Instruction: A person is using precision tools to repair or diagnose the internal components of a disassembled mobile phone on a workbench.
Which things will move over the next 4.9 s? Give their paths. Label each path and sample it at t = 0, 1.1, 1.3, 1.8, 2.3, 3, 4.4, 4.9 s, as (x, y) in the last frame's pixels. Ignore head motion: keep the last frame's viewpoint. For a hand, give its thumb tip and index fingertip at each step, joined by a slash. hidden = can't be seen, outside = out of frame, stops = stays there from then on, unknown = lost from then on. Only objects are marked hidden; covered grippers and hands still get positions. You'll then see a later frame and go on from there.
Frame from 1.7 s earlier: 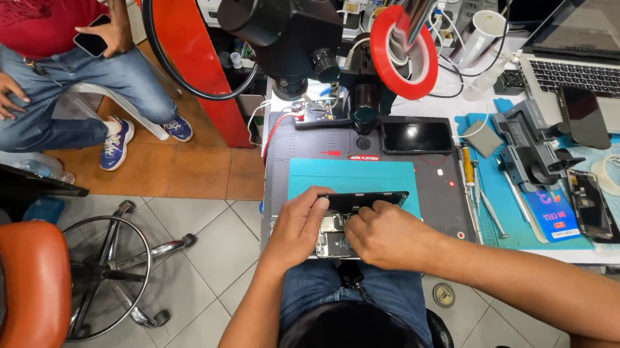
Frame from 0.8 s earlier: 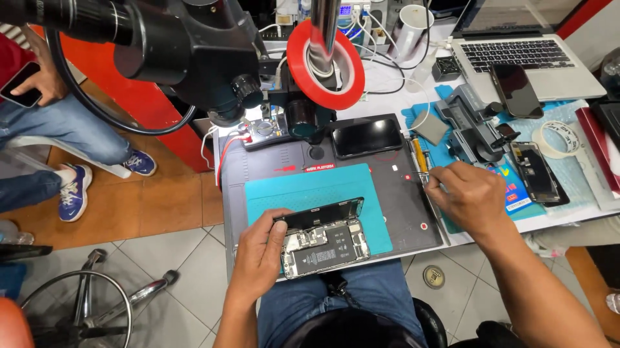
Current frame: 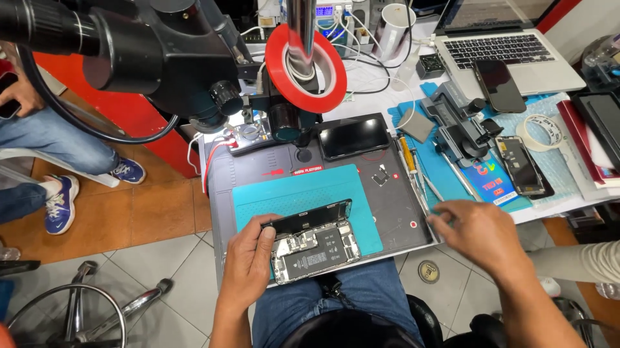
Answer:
opened phone body with exposed battery: (315, 253) (311, 254) (311, 252) (305, 254) (302, 253) (307, 252) stops
silver metal tweezers: (421, 201) (418, 203) (440, 263) (356, 285) (349, 284) (380, 255) (459, 203) (444, 203)
right hand: (433, 220)/(435, 211) (435, 227)/(430, 213) (443, 240)/(435, 231) (335, 269)/(342, 261) (324, 260)/(334, 268) (366, 254)/(383, 257) (444, 179)/(441, 176) (420, 182)/(426, 177)

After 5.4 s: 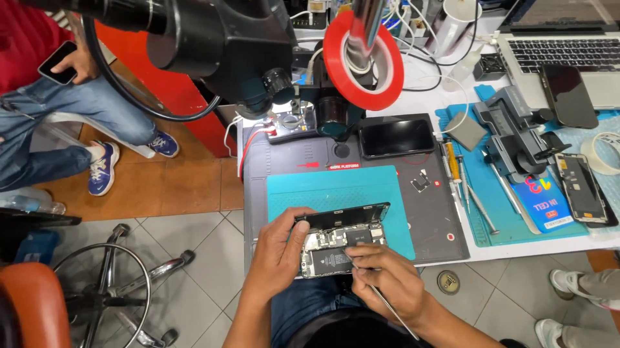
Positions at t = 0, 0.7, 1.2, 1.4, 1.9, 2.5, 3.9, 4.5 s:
silver metal tweezers: (384, 300) (387, 292) (386, 293) (386, 292) (391, 292) (372, 290) (373, 293) (359, 287)
right hand: (353, 269)/(365, 277) (354, 264)/(366, 273) (354, 262)/(365, 273) (355, 262)/(365, 273) (360, 266)/(368, 271) (342, 261)/(351, 269) (344, 265)/(354, 275) (331, 262)/(340, 270)

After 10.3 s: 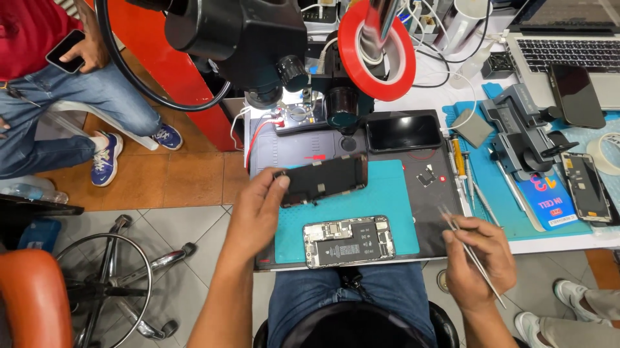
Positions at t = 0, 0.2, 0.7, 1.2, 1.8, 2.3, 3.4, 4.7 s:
opened phone body with exposed battery: (349, 242) (349, 242) (349, 242) (349, 240) (350, 231) (357, 228) stops
black phone display panel: (322, 180) (324, 157) (325, 163) stops
silver metal tweezers: (473, 256) (491, 247) (491, 212) (387, 276) (388, 279) (379, 271) (378, 271) (375, 268)
left hand: (285, 178)/(290, 192) (290, 151)/(295, 162) (298, 156)/(294, 143) (354, 266)/(333, 210) (359, 257)/(329, 216) (359, 253)/(333, 218) stops
right hand: (448, 231)/(458, 234) (468, 215)/(475, 218) (484, 196)/(477, 182) (366, 259)/(375, 264) (363, 257)/(371, 263) (358, 249)/(365, 257) (356, 248)/(363, 256) (351, 249)/(357, 256)

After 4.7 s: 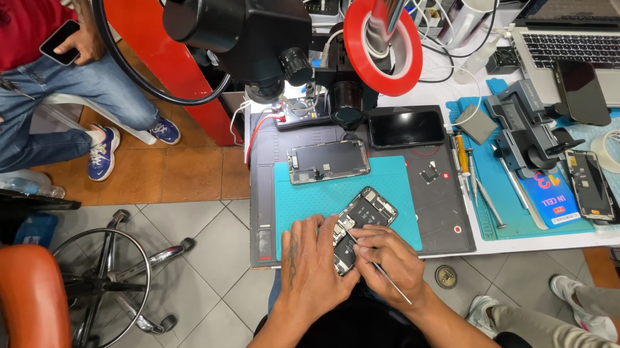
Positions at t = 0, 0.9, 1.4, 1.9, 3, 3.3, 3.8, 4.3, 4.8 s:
opened phone body with exposed battery: (359, 229) (357, 229) (355, 232) (357, 232) (356, 230) (351, 229) (352, 231) (348, 231) (350, 218)
silver metal tweezers: (380, 268) (396, 272) (473, 275) (487, 272) (518, 192) (509, 180) (509, 188) stops
left hand: (359, 253)/(335, 218) (369, 265)/(333, 213) (347, 227)/(346, 206) (358, 210)/(357, 197) (368, 267)/(327, 215) (345, 261)/(332, 203) (353, 264)/(324, 208) (338, 260)/(327, 208) (334, 211)/(315, 187)
right hand: (355, 249)/(361, 256) (361, 251)/(372, 256) (429, 251)/(445, 260) (437, 251)/(452, 258) (517, 184)/(494, 183) (503, 197)/(495, 188) (483, 204)/(486, 187) (424, 247)/(443, 199) (353, 260)/(396, 211)

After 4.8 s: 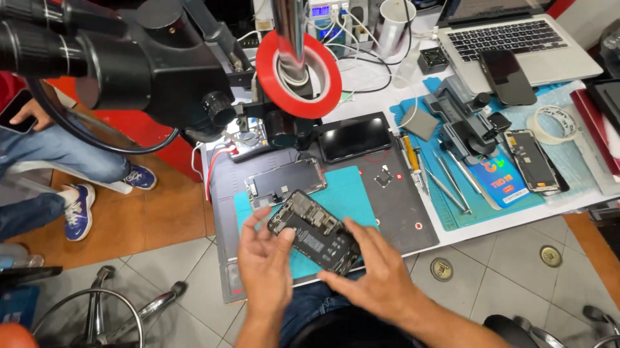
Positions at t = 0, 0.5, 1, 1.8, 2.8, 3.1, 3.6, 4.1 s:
opened phone body with exposed battery: (315, 234) (298, 243) (299, 247) (302, 244) stops
silver metal tweezers: (452, 182) (452, 182) (442, 175) (446, 175) (366, 293) (337, 290) (340, 282) (339, 280)
left hand: (292, 231)/(271, 211) (305, 221)/(309, 193) (292, 229)/(296, 215) (290, 269)/(298, 238) (290, 270)/(295, 251) (293, 266)/(289, 257) (293, 263)/(293, 250) (294, 264)/(292, 249)
right hand: (319, 275)/(349, 220) (453, 175)/(464, 165) (458, 177)/(462, 168) (464, 181)/(459, 168) (348, 299)/(361, 288) (321, 279)/(327, 271) (329, 263)/(339, 272) (326, 261)/(337, 271)

